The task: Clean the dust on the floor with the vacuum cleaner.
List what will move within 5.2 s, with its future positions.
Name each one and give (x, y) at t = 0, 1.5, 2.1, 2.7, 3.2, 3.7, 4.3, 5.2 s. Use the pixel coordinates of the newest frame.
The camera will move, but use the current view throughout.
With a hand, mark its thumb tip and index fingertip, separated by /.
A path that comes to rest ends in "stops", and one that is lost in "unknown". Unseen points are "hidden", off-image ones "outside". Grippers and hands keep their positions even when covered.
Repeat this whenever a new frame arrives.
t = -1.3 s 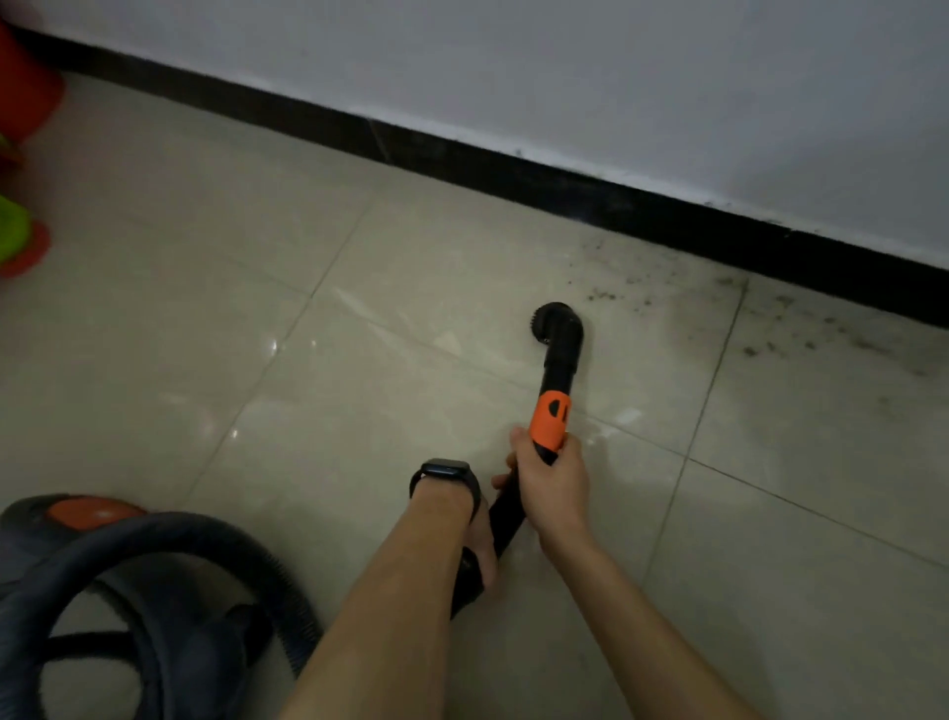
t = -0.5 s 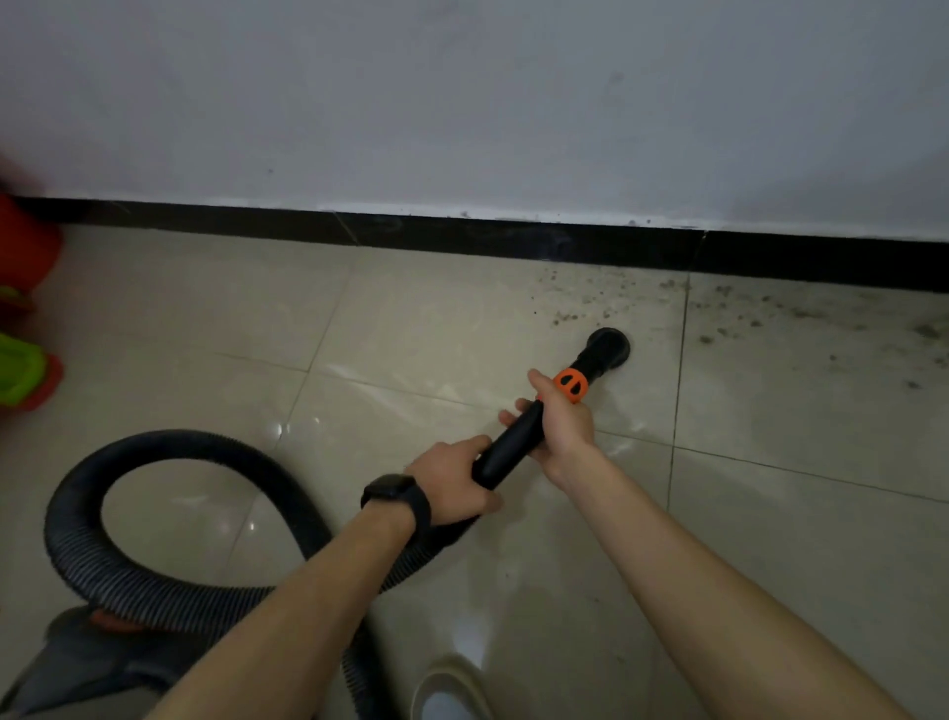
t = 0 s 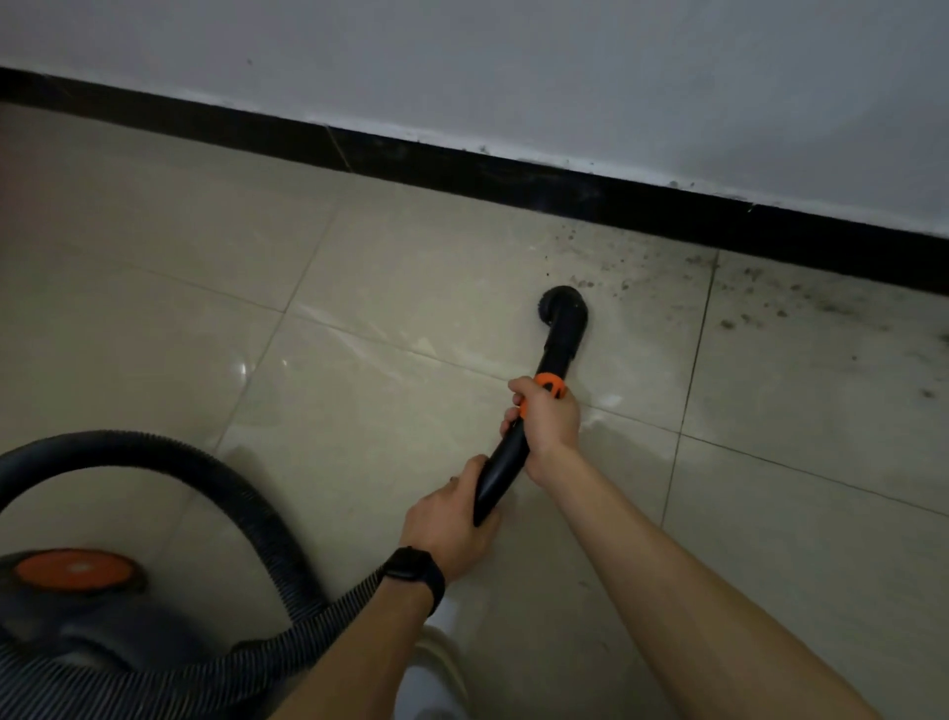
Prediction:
black vacuum wand with orange collar, brush nozzle and hose: (549, 387) (515, 273) (545, 367) (600, 386) (579, 356) (589, 318) (571, 284) (594, 383)
left hand: (497, 505)/(486, 461) (485, 395)/(475, 375) (464, 480)/(456, 447) (556, 516)/(537, 486) (535, 476)/(519, 446) (537, 429)/(522, 399) (517, 394)/(505, 385) (522, 483)/(506, 460)
right hand: (505, 389)/(520, 393) (487, 281)/(497, 286) (507, 355)/(518, 368) (562, 389)/(573, 389) (546, 360)/(555, 363) (554, 322)/(562, 326) (538, 289)/(548, 290) (559, 369)/(570, 384)

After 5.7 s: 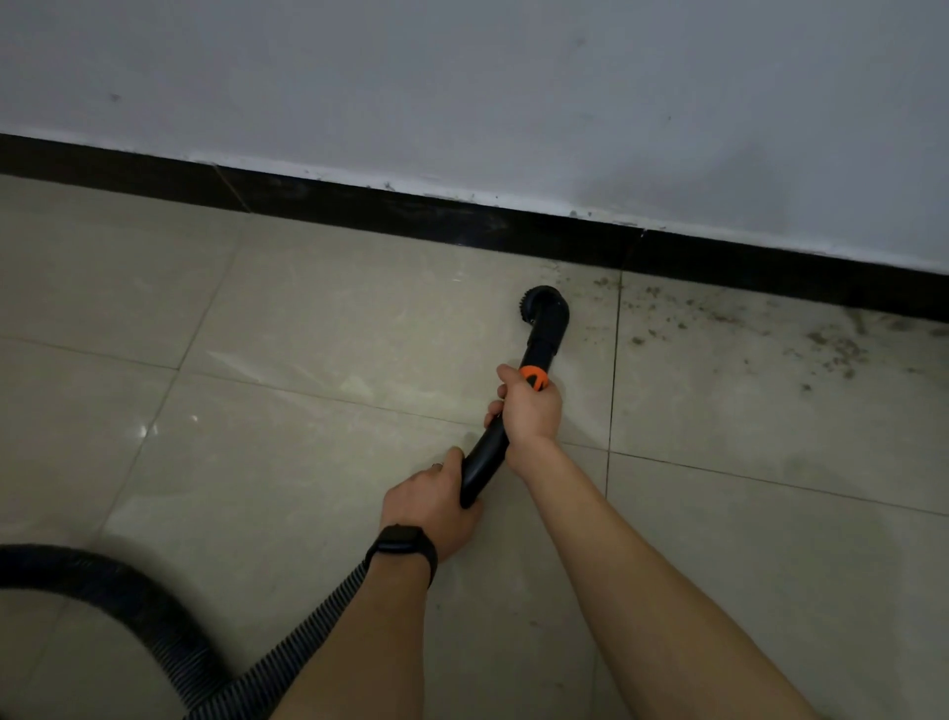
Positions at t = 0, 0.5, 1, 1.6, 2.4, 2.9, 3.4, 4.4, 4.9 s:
black vacuum wand with orange collar, brush nozzle and hose: (534, 377) (540, 342) (522, 319) (516, 407) (634, 436) (583, 491) (546, 505) (585, 425) (569, 382)
left hand: (475, 489)/(460, 470) (485, 451)/(470, 426) (469, 431)/(464, 407) (455, 518)/(442, 494) (555, 541)/(546, 503) (487, 585)/(480, 544) (453, 611)/(442, 564) (521, 535)/(505, 498) (509, 491)/(495, 455)
right hand: (497, 373)/(507, 378) (503, 339)/(511, 347) (490, 314)/(502, 325) (492, 384)/(501, 406) (600, 414)/(610, 431) (562, 466)/(565, 485) (525, 477)/(527, 499) (546, 413)/(557, 425) (529, 379)/(539, 384)

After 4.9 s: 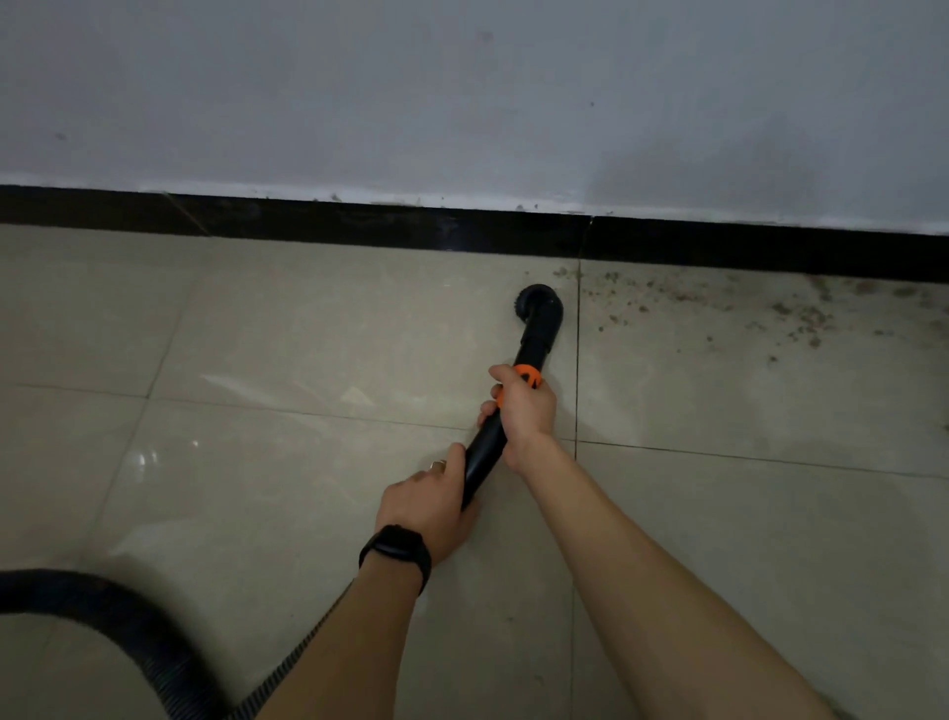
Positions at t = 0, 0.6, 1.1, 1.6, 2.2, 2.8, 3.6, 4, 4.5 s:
black vacuum wand with orange collar, brush nozzle and hose: (526, 376) (522, 331) (477, 355) (561, 423) (563, 364) (562, 329) (536, 385) (561, 438) (575, 394)
left hand: (474, 489)/(458, 454) (472, 440)/(458, 410) (444, 478)/(427, 454) (496, 535)/(481, 499) (510, 478)/(496, 441) (517, 442)/(503, 411) (480, 501)/(466, 470) (487, 545)/(473, 507) (512, 504)/(498, 467)
right hand: (487, 376)/(498, 380) (486, 333)/(495, 339) (450, 344)/(466, 358) (527, 411)/(539, 424) (524, 362)/(533, 373) (529, 326)/(535, 341) (508, 368)/(522, 386) (533, 417)/(543, 437) (540, 377)/(554, 394)

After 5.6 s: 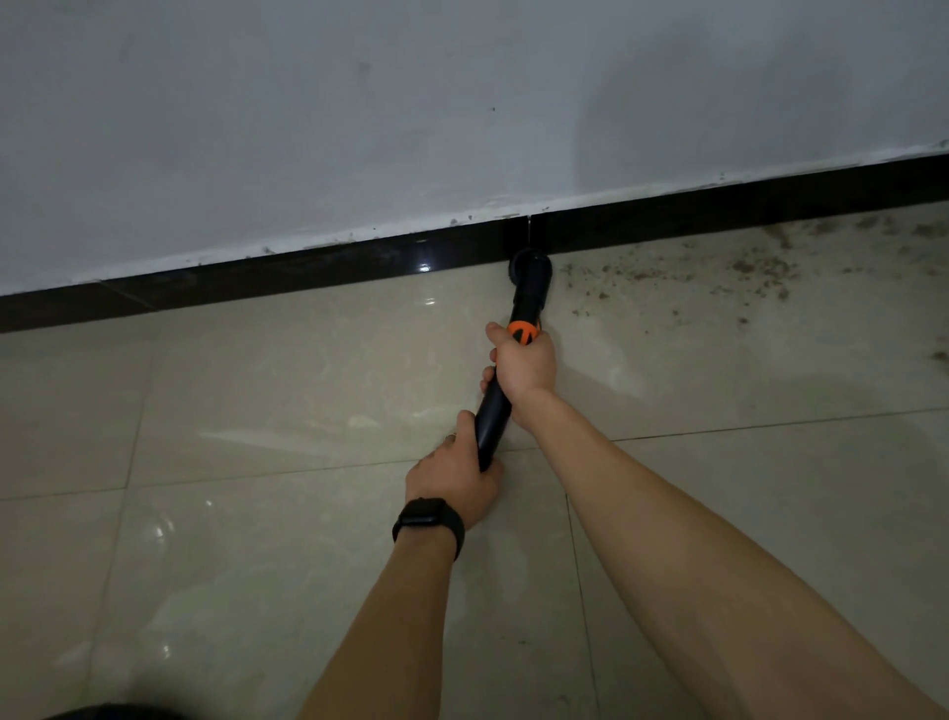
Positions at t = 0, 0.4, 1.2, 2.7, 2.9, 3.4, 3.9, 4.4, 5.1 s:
black vacuum wand with orange collar, brush nozzle and hose: (523, 333) (494, 386) (506, 478) (570, 337) (552, 330) (524, 359) (635, 454) (620, 417) (606, 369)
left hand: (490, 455)/(475, 435) (466, 520)/(446, 495) (453, 617)/(432, 575) (540, 458)/(520, 428) (528, 455)/(507, 430) (498, 488)/(480, 457) (555, 566)/(547, 515) (566, 537)/(548, 491) (561, 489)/(544, 459)
right hand: (487, 328)/(500, 338) (463, 376)/(481, 388) (476, 460)/(492, 477) (532, 335)/(543, 352) (515, 331)/(527, 345) (490, 354)/(502, 368) (594, 437)/(601, 450) (578, 403)/(590, 417) (570, 357)/(574, 371)

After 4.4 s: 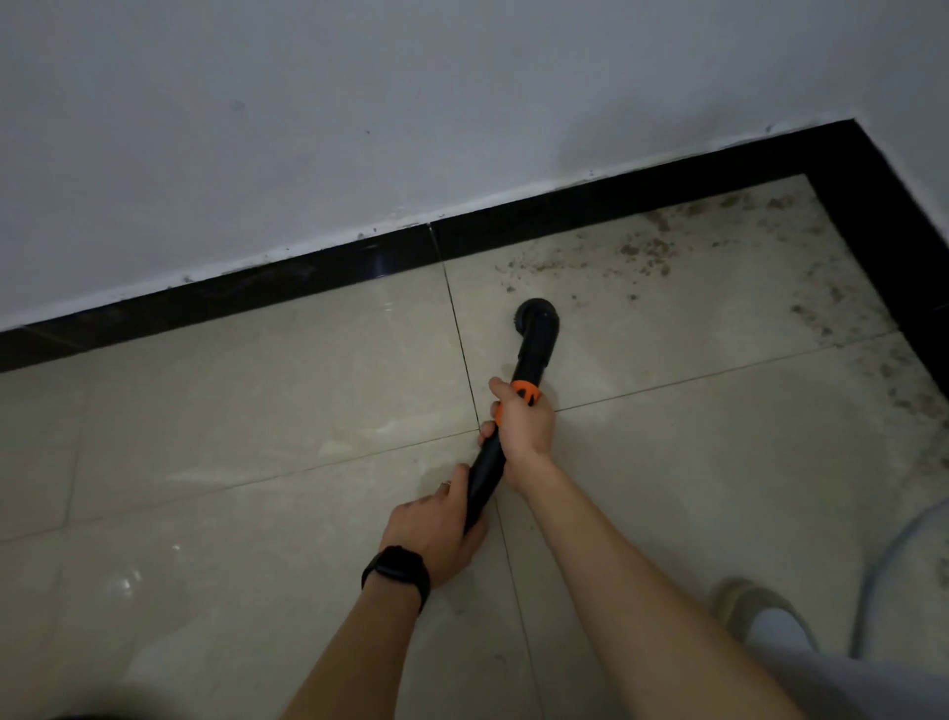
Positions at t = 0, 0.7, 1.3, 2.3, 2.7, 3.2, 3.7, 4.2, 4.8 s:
black vacuum wand with orange collar, brush nozzle and hose: (523, 393) (509, 353) (473, 319) (545, 401) (563, 386) (542, 367) (529, 346) (517, 324) (478, 313)
left hand: (484, 507)/(467, 468) (478, 465)/(461, 441) (455, 435)/(437, 420) (482, 503)/(469, 473) (505, 490)/(492, 456) (498, 475)/(482, 448) (494, 453)/(476, 429) (488, 433)/(469, 409) (460, 426)/(442, 406)
right hand: (487, 386)/(500, 397) (477, 346)/(485, 358) (444, 318)/(455, 330) (514, 390)/(522, 404) (525, 381)/(536, 391) (500, 369)/(516, 376) (490, 348)/(506, 356) (484, 327)/(494, 338) (447, 318)/(469, 325)

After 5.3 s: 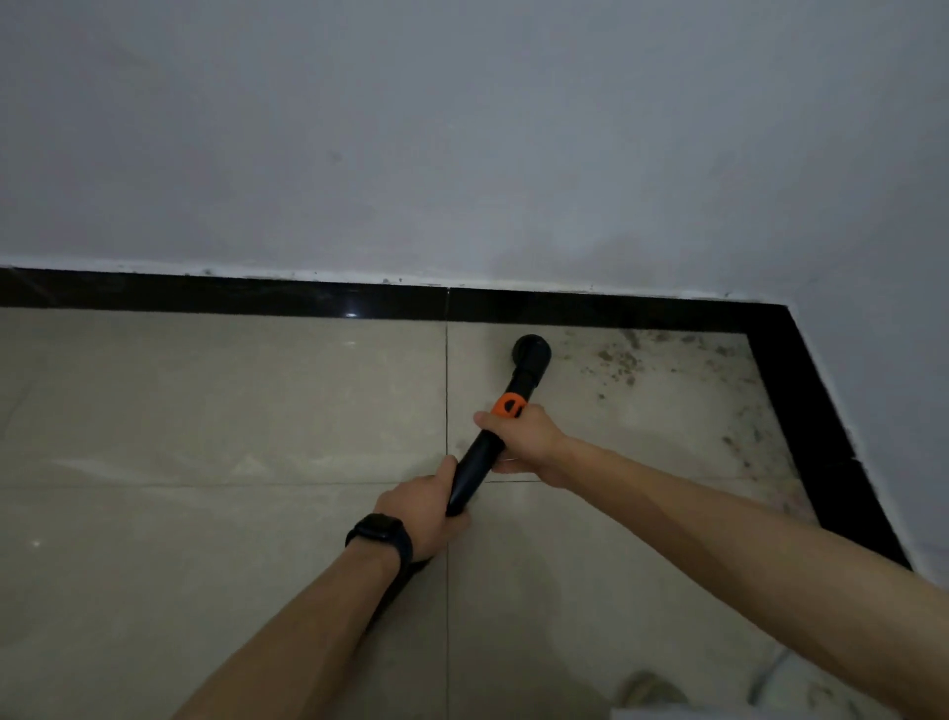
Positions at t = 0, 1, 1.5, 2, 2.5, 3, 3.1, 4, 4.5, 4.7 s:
black vacuum wand with orange collar, brush nozzle and hose: (509, 407) (567, 445) (527, 419) (521, 435) (508, 430) (533, 389) (534, 387) (560, 459) (621, 462) (608, 453)
left hand: (466, 507)/(454, 481) (516, 539)/(501, 512) (489, 515)/(474, 496) (491, 515)/(475, 480) (473, 514)/(461, 486) (489, 485)/(476, 464) (490, 481)/(476, 456) (503, 556)/(490, 529) (555, 544)/(543, 515) (546, 540)/(533, 515)
right hand: (475, 417)/(496, 419) (532, 444)/(550, 448) (492, 423)/(506, 421) (491, 434)/(503, 438) (474, 431)/(490, 434) (506, 388)/(524, 390) (512, 384)/(525, 388) (537, 447)/(559, 446) (597, 451)/(614, 454) (583, 447)/(601, 448)

